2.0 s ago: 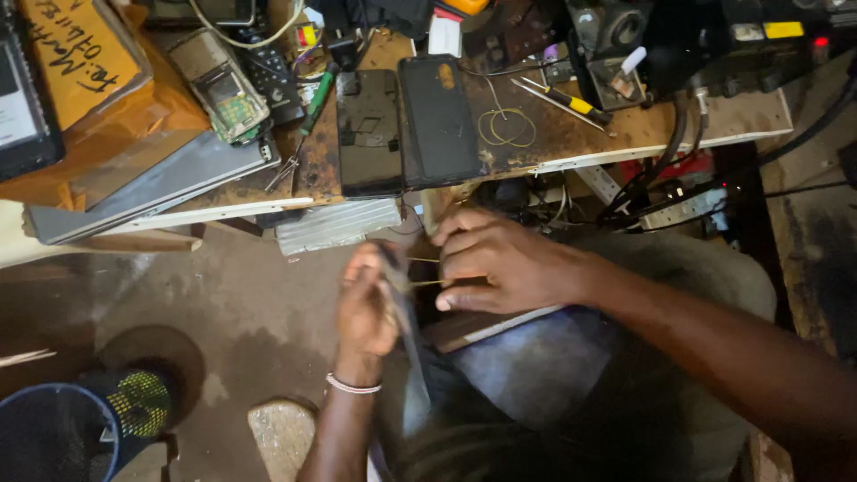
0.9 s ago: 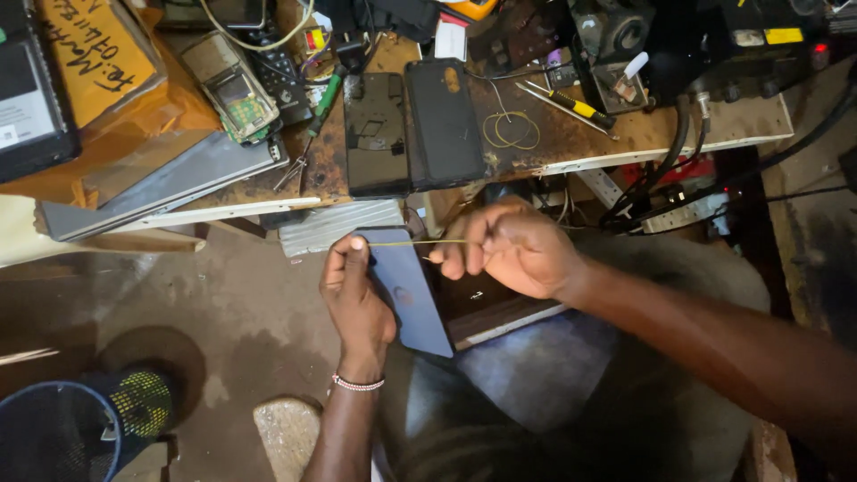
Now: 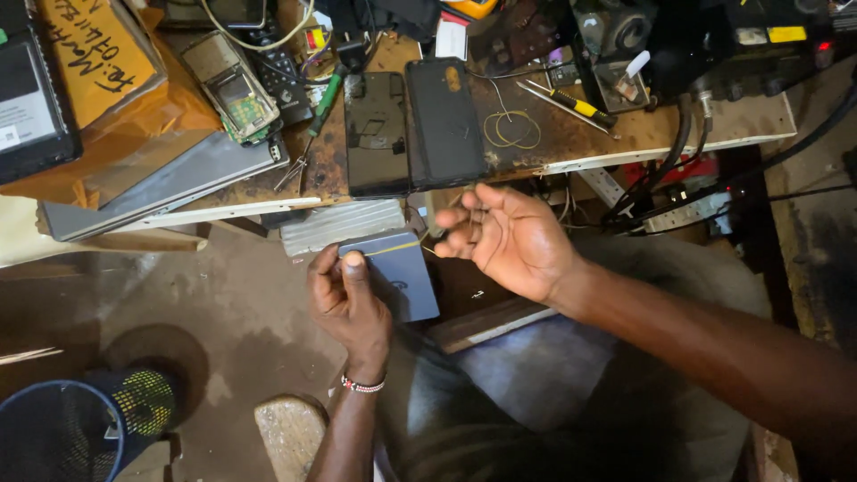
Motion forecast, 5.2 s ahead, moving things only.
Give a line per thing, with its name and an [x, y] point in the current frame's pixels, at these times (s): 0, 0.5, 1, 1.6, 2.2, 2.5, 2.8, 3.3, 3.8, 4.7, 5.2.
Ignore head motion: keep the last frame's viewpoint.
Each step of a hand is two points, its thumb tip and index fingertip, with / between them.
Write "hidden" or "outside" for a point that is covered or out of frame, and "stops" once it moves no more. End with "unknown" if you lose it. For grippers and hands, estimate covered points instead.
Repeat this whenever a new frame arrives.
blue smartphone: [396, 277] [415, 262] [418, 272] [460, 290] [452, 305] [426, 302] [424, 306] [432, 313] [429, 304] [488, 312] [493, 306]
yellow rubber band: [418, 241] [443, 250] [436, 261] [440, 266] [445, 270] [426, 254] [424, 254] [430, 257] [424, 250] [443, 253] [449, 250]
left hand: [350, 258]/[339, 250] [394, 267]/[379, 256] [426, 274]/[413, 260] [453, 285]/[447, 260] [448, 279]/[440, 263] [388, 249]/[389, 227] [392, 250]/[393, 233] [399, 251]/[398, 236] [389, 249]/[390, 234] [414, 271]/[421, 260] [417, 268]/[422, 256]
right hand: [480, 189]/[461, 201] [446, 247]/[427, 218] [438, 266]/[415, 248] [461, 281]/[478, 280] [461, 261]/[462, 262] [462, 257]/[425, 237] [453, 262]/[431, 238] [451, 254]/[437, 243] [449, 257]/[424, 228] [470, 237]/[443, 234] [473, 233]/[444, 228]

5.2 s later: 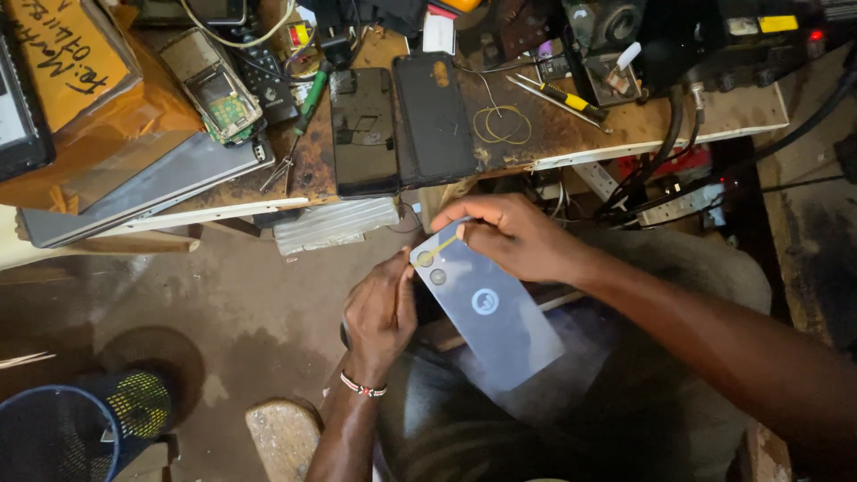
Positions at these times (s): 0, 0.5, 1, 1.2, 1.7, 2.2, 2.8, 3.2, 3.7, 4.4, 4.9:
blue smartphone: [486, 304] [478, 308] [472, 296] [471, 292] [468, 307] [457, 304] [462, 314] [472, 308] [465, 314] [447, 300] [426, 306]
yellow rubber band: [441, 248] [432, 251] [426, 250] [429, 253] [422, 254] [417, 248] [415, 263] [422, 254] stops
left hand: [408, 266]/[413, 255] [400, 270]/[407, 261] [414, 261]/[410, 239] [415, 263]/[412, 241] [409, 261]/[416, 255] [392, 262]/[400, 234] [390, 266]/[406, 252] [404, 264]/[417, 247] [393, 265]/[408, 248] [396, 261]/[413, 251] [379, 253]/[395, 254]
right hand: [464, 230]/[435, 226] [458, 231]/[430, 226] [450, 232]/[422, 224] [447, 247]/[423, 231] [437, 253]/[429, 247] [434, 232]/[418, 231] [434, 245]/[423, 249] [440, 235]/[429, 239] [438, 237]/[431, 244] [427, 252]/[410, 235] [456, 250]/[435, 236]

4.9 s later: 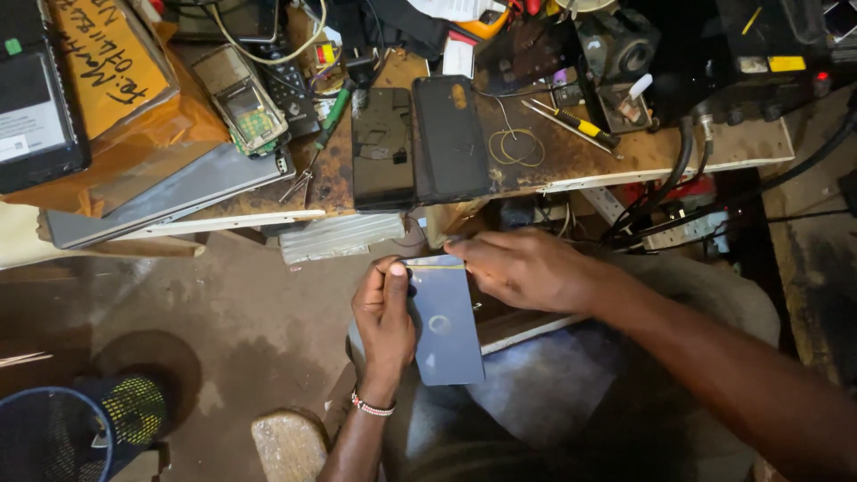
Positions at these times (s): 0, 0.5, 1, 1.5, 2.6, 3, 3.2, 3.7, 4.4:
blue smartphone: [442, 321] [440, 324] [441, 325] [441, 317] [456, 320] [448, 293] [441, 283] [444, 282] [458, 277]
yellow rubber band: [435, 266] [431, 263] [432, 262] [430, 263] [427, 270] [433, 279] [440, 282] [446, 279] [461, 274]
left hand: [396, 266]/[412, 268] [395, 263]/[411, 265] [399, 263]/[415, 266] [390, 269]/[405, 269] [427, 287]/[425, 270] [434, 291]/[426, 278] [442, 290]/[437, 283] [443, 291]/[438, 282] [447, 298]/[444, 289]
right hand: [475, 267]/[455, 252] [463, 265]/[444, 248] [476, 272]/[451, 251] [457, 262]/[445, 243] [448, 272]/[441, 259] [445, 273]/[432, 259] [447, 269]/[441, 267] [452, 263]/[459, 265] [481, 247]/[479, 253]

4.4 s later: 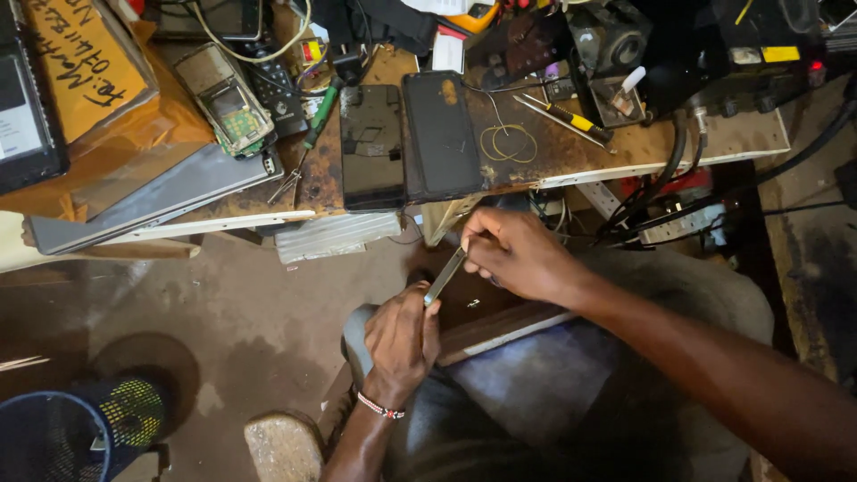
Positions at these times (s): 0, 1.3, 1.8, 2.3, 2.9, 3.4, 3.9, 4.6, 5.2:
blue smartphone: [445, 277] [429, 303] [429, 309] [444, 321] [440, 321] [439, 326] [435, 330] [423, 321] [440, 327]
yellow rubber band: [449, 273] [418, 255] [415, 253] [417, 276] [416, 279] [422, 279] [439, 275] [419, 260] [412, 272]
left hand: [434, 299]/[431, 290] [385, 277]/[388, 265] [380, 270]/[389, 258] [416, 284]/[414, 268] [418, 284]/[412, 275] [423, 284]/[421, 273] [406, 283]/[409, 268] [376, 266]/[382, 256] [409, 276]/[412, 261]
right hand: [470, 246]/[468, 252] [459, 245]/[454, 251] [448, 253]/[434, 232] [429, 278]/[420, 259] [430, 270]/[422, 271] [443, 276]/[439, 272] [479, 256]/[479, 264] [459, 260]/[461, 260] [418, 283]/[399, 257]

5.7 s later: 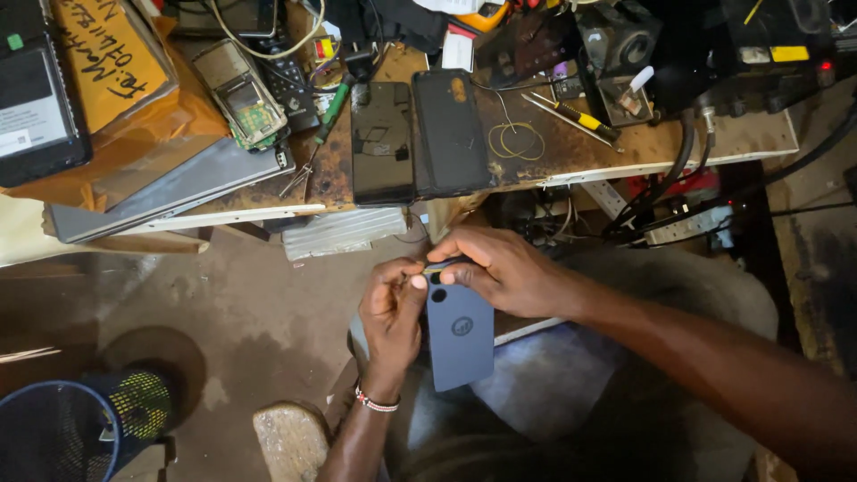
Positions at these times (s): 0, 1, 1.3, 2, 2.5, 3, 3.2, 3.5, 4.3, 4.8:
blue smartphone: [461, 327] [472, 344] [473, 339] [470, 332] [466, 332] [450, 315] [450, 315] [438, 276] [442, 284] [435, 286]
left hand: [416, 276]/[415, 266] [425, 289]/[417, 290] [426, 287]/[410, 283] [425, 277]/[415, 264] [429, 285]/[460, 275] [432, 277]/[449, 242] [432, 278]/[447, 243] [433, 277]/[433, 231] [468, 297]/[429, 239] [459, 284]/[421, 233]
right hand: [438, 272]/[433, 256] [441, 274]/[436, 261] [441, 269]/[431, 265] [441, 255]/[433, 256] [439, 267]/[431, 265] [449, 260]/[439, 258] [449, 263]/[439, 260] [444, 264]/[436, 264] [451, 274]/[453, 274] [452, 270]/[448, 275]

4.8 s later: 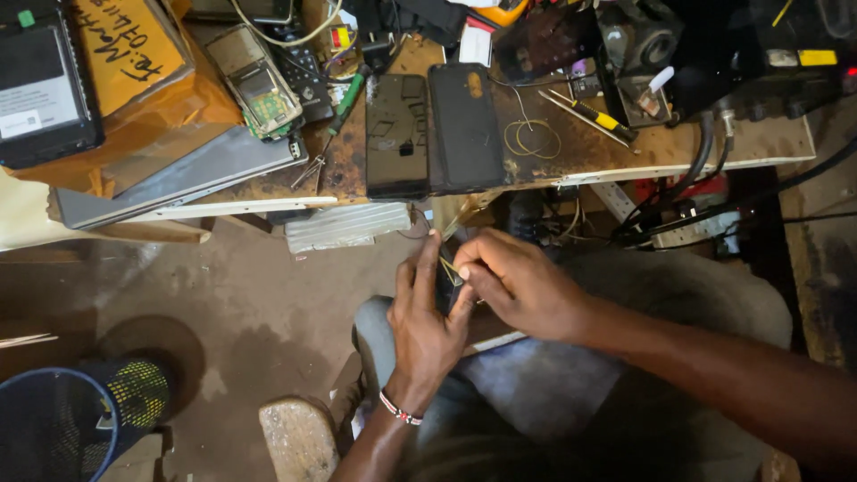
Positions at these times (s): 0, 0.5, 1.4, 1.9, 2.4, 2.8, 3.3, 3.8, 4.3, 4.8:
blue smartphone: [449, 284] [456, 290] [450, 291] [441, 287] [458, 325] [461, 335] [399, 286] [483, 300] [454, 308] [471, 316]
yellow rubber band: [450, 269] [459, 278] [456, 278] [446, 271] [443, 273] [439, 269] [347, 238] [389, 302] [431, 367] [454, 366]
left hand: [473, 283]/[436, 229] [480, 289]/[458, 235] [475, 298]/[447, 232] [463, 295]/[442, 227] [462, 300]/[472, 264] [408, 280]/[495, 298] [336, 266]/[408, 225] [463, 282]/[439, 236] [440, 266]/[446, 261] [456, 277]/[444, 298]
right hand: [468, 268]/[464, 273] [471, 279]/[467, 281] [472, 294]/[483, 298] [459, 297]/[460, 292] [464, 257]/[459, 245] [460, 266]/[449, 252] [454, 301]/[443, 284] [513, 281]/[505, 285] [550, 161]/[552, 157] [559, 137]/[554, 129]

